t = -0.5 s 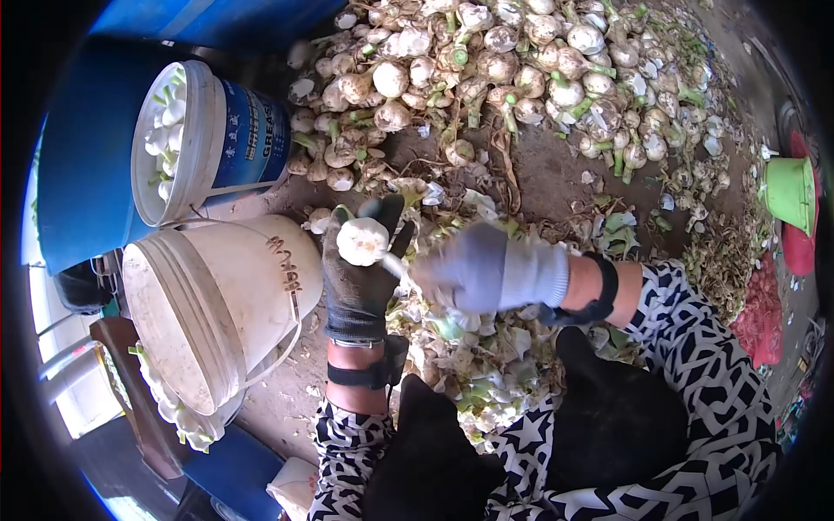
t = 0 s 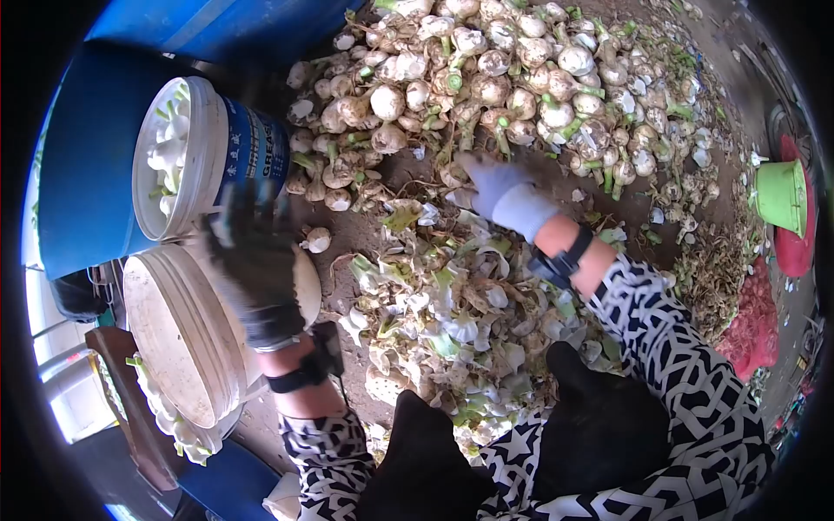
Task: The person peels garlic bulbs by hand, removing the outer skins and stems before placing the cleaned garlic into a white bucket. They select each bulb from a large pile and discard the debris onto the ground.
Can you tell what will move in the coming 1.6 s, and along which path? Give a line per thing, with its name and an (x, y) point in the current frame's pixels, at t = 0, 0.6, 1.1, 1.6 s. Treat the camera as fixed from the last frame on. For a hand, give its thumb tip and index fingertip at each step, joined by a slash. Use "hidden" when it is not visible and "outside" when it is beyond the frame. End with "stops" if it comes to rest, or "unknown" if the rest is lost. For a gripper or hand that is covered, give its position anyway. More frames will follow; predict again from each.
garlic bulb with short green stem: (453, 173) (419, 226) (405, 253) (399, 259)
small knife with teal handle: (417, 268) (437, 246) hidden hidden
left hand: (209, 220)/(247, 183) (446, 246)/(402, 204) (379, 224)/(404, 220) (361, 234)/(391, 232)
right hand: (461, 198)/(461, 171) (429, 210)/(424, 205) (432, 273)/(440, 275) (447, 226)/(431, 236)

